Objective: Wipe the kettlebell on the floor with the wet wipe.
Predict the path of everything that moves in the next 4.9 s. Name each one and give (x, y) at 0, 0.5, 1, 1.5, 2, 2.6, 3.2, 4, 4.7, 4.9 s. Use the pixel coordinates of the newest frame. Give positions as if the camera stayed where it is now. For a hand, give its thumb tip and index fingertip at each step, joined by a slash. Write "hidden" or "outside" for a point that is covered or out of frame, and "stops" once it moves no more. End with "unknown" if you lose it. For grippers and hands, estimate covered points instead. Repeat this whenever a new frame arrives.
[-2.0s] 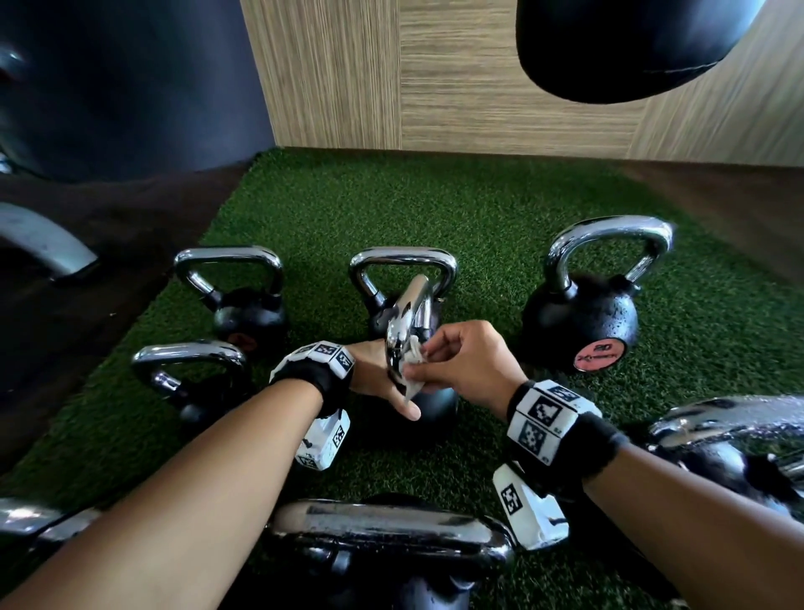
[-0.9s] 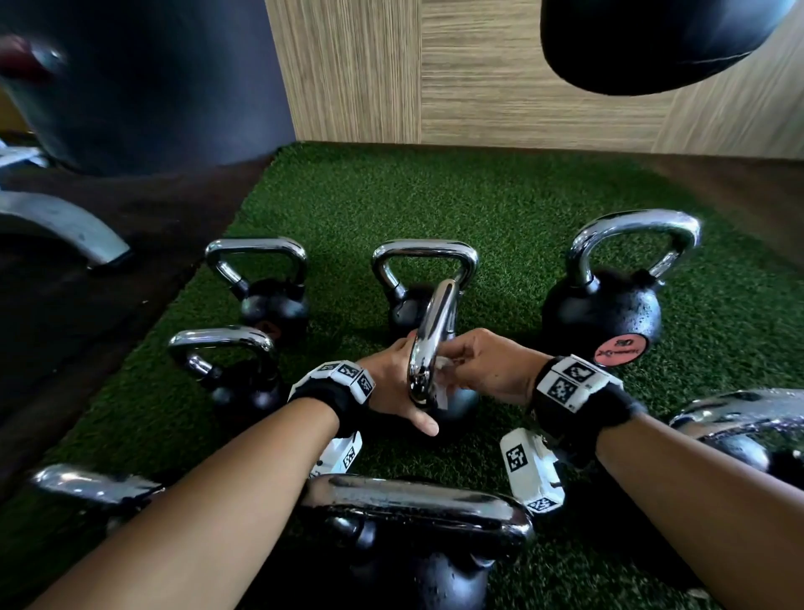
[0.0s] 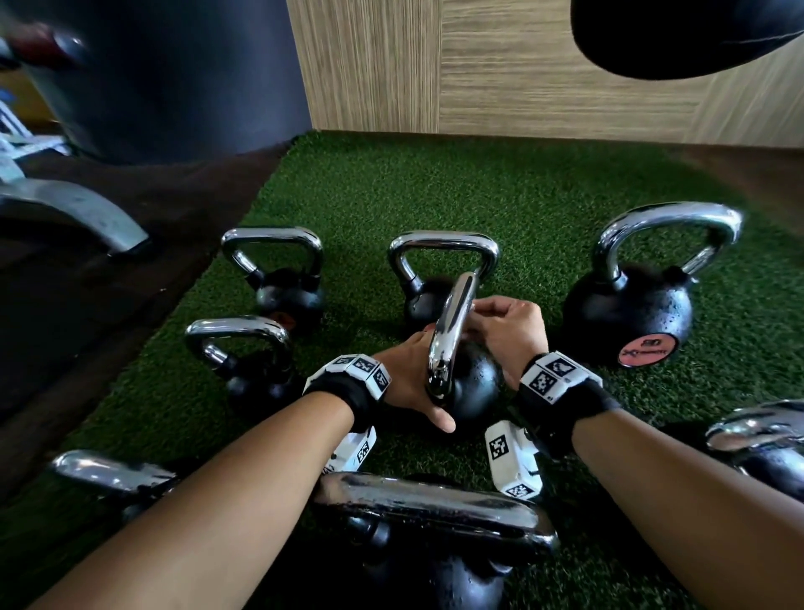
white wet wipe: (449, 326) (441, 309) (465, 332) (473, 320) (491, 366) (518, 375) (458, 446) (450, 509) (443, 518) (448, 532)
black kettlebell with chrome handle: (459, 361) (457, 361) (452, 365) (454, 367) (436, 377) (428, 374) stops
black kettlebell with chrome handle: (433, 553) (433, 553) (433, 553) (433, 553) (433, 553) (433, 553) (429, 550) (428, 558) (429, 595) (427, 596)
left hand: (450, 428)/(462, 334) (449, 425)/(460, 340) (448, 382)/(454, 345) (439, 375)/(424, 342) (378, 337)/(406, 305) (303, 411)/(353, 372) (411, 588)/(411, 497) (416, 578)/(392, 479) (416, 593)/(376, 489) (412, 577)/(372, 487)
right hand: (458, 316)/(465, 312) (469, 295)/(469, 304) (470, 303)/(477, 309) (488, 296)/(469, 295) (475, 338)/(504, 329) (520, 356)/(528, 339) (438, 441)/(454, 419) (434, 509)/(419, 472) (439, 522)/(438, 503) (440, 531)/(441, 505)

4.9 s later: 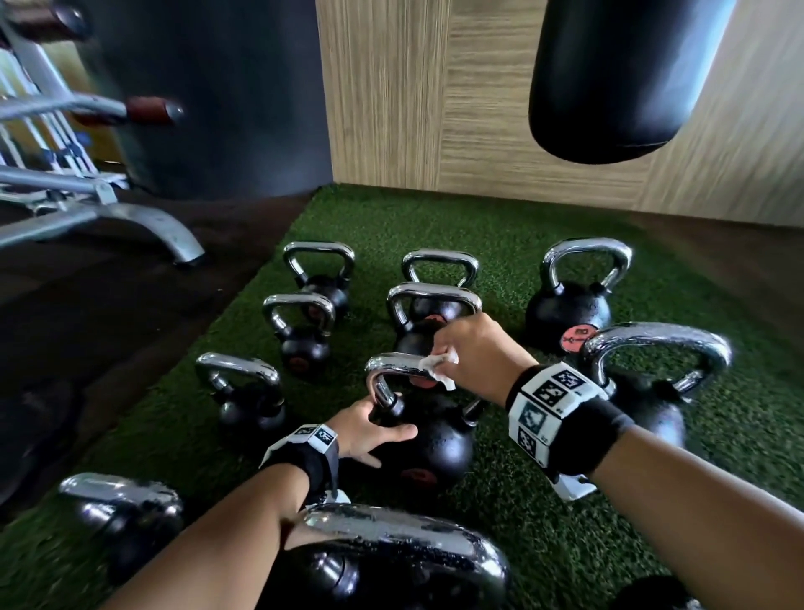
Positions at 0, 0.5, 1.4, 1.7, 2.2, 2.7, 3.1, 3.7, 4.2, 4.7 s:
white wet wipe: (440, 366) (463, 367) (497, 416) (496, 424) (424, 317) (431, 331) (443, 370) (389, 357) (359, 395) (374, 420)
left hand: (417, 427)/(389, 397) (415, 426)/(379, 399) (419, 429)/(390, 407) (368, 444)/(374, 411) (408, 287)/(416, 291) (427, 328)/(435, 317) (446, 371)/(455, 359) (378, 353)/(392, 343) (357, 382)/(370, 375) (385, 398)/(363, 421)
right hand: (436, 363)/(436, 356) (461, 357)/(467, 349) (498, 416)/(501, 412) (498, 414)/(496, 411) (426, 317)/(434, 298) (447, 340)/(461, 319) (456, 446)/(472, 425) (449, 425)/(466, 413) (448, 425)/(464, 403) (475, 448)/(474, 426)

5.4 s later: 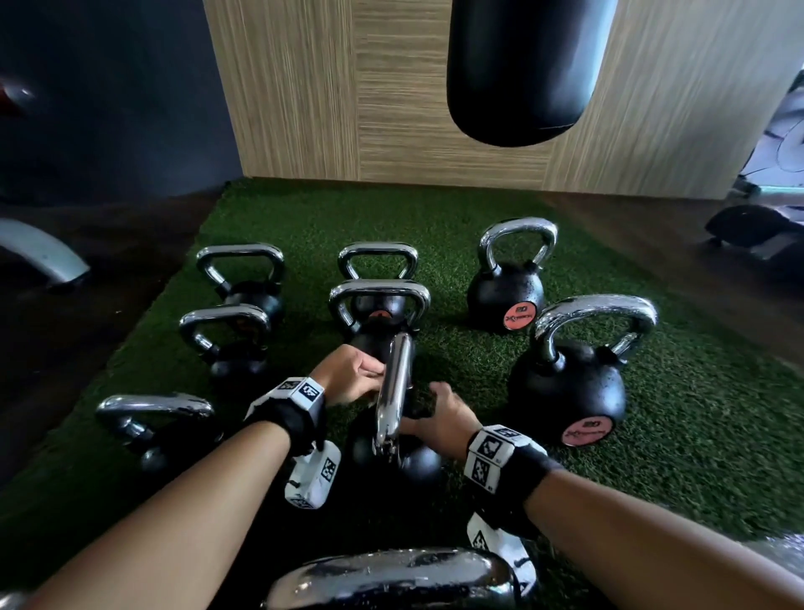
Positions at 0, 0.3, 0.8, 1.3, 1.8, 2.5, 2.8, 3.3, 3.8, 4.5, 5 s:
white wet wipe: (370, 391) (383, 373) (383, 359) (372, 398) (366, 447) (352, 355) (361, 338) (428, 354) (412, 375) (410, 337) (399, 357)
left hand: (383, 390)/(388, 392) (388, 359)/(397, 351) (378, 354)/(388, 343) (370, 393)/(374, 385) (359, 455)/(368, 438) (348, 352)/(348, 344) (363, 327)/(365, 329) (364, 478)/(370, 382) (415, 492)/(406, 400) (412, 484)/(409, 406) (406, 464)/(406, 431)
right hand: (389, 424)/(423, 393) (385, 425)/(411, 419) (384, 423)/(407, 423) (386, 425)/(409, 426) (383, 426)/(408, 431) (410, 346)/(404, 321) (365, 345)/(372, 307) (438, 351)/(429, 351) (409, 378)/(409, 378) (417, 344)/(407, 329) (404, 360)/(398, 345)

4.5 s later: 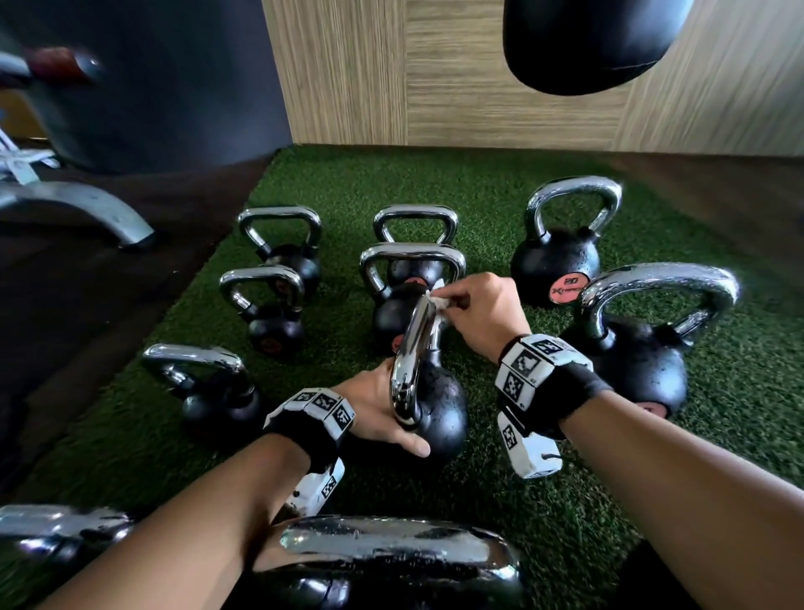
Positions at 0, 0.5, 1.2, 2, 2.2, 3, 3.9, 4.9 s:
white wet wipe: (437, 303) (422, 322) (414, 370) (421, 400) (414, 402) (392, 356) (421, 325) (432, 354)
left hand: (430, 452)/(434, 375) (426, 433)/(428, 399) (434, 422)/(444, 377) (425, 443)/(442, 422) (419, 449)/(417, 428) (416, 452)/(433, 379) (418, 459)/(423, 398) (406, 422)/(404, 355)
right hand: (444, 310)/(435, 294) (427, 326)/(422, 310) (426, 377)/(438, 360) (422, 390)/(409, 394) (417, 397)/(401, 402) (409, 370)/(401, 351) (435, 320)/(442, 327) (430, 333)/(418, 309)

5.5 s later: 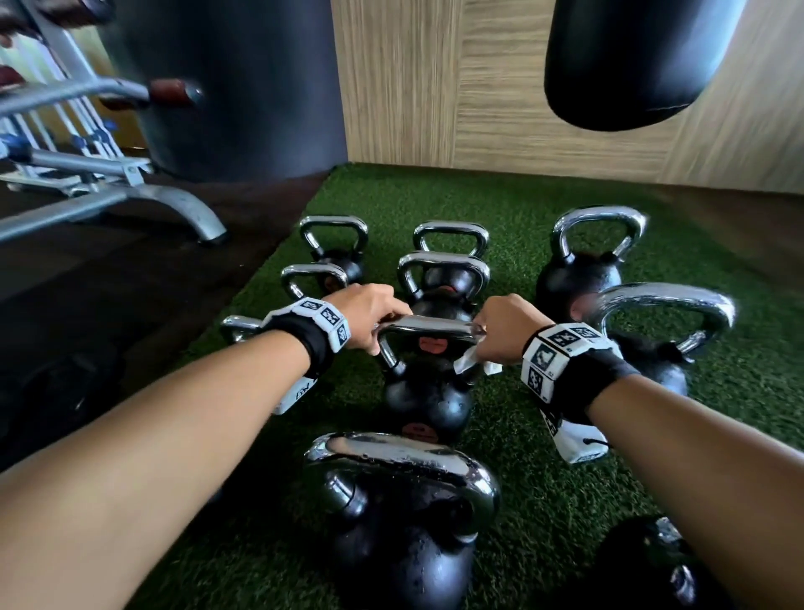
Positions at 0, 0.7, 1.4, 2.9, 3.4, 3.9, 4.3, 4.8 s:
white wet wipe: (484, 363) (466, 392) (429, 460) (481, 549) (420, 558) (393, 449) (350, 440) (299, 485)
large black kettlebell with chrome handle: (402, 528) (402, 528) (396, 530) (401, 537) (393, 570) (404, 538) (402, 530) (401, 529)
left hand: (375, 353)/(405, 322) (338, 558)/(362, 470) (389, 529)/(383, 476) (392, 543)/(302, 570) (407, 519)/(439, 526) (387, 452)/(392, 411) (341, 446)/(351, 409) (288, 471)/(306, 448)
right hand: (470, 355)/(486, 344) (452, 404)/(451, 386) (415, 465)/(413, 414) (475, 543)/(486, 525) (417, 577)/(463, 555) (437, 539)/(472, 472) (432, 526)/(441, 508) (428, 528)/(436, 508)

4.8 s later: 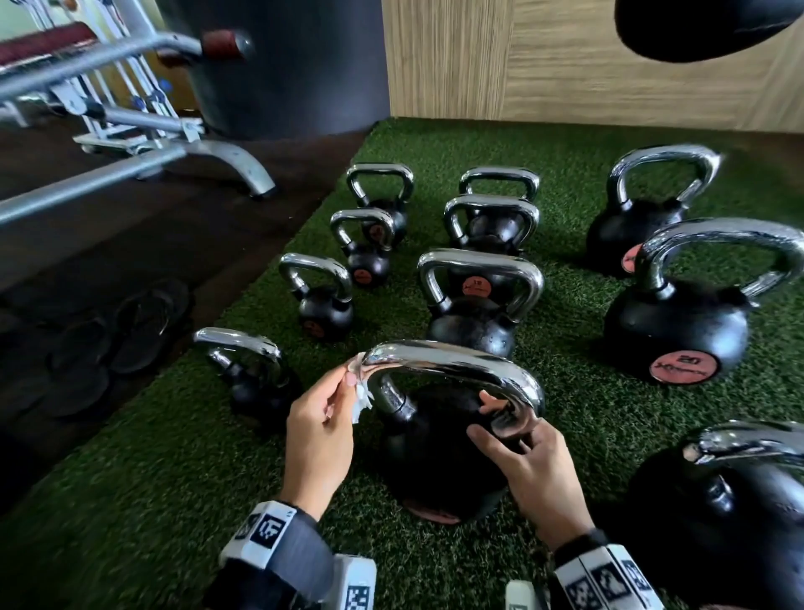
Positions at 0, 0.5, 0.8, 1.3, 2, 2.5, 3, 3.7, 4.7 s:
white wet wipe: (358, 387) (367, 402) (410, 354) (419, 366) (418, 358) (411, 388) (405, 469) (391, 411) (476, 370)
large black kettlebell with chrome handle: (447, 434) (445, 435) (447, 426) (438, 423) (437, 421) (437, 420) (441, 418) (431, 430) (445, 422)
left hand: (349, 376)/(364, 357) (390, 400)/(386, 390) (422, 358)/(410, 363) (421, 360)/(429, 354) (421, 345)/(425, 320) (419, 377)/(425, 363) (403, 479)/(411, 439) (382, 409)/(394, 373) (473, 478)/(434, 391)
right hand: (472, 434)/(480, 418) (473, 454)/(492, 436) (500, 496)/(476, 474) (442, 399)/(450, 372) (447, 397)/(455, 372) (445, 397)/(456, 374) (449, 398)/(460, 374) (447, 395)/(454, 350) (483, 373)/(491, 350)

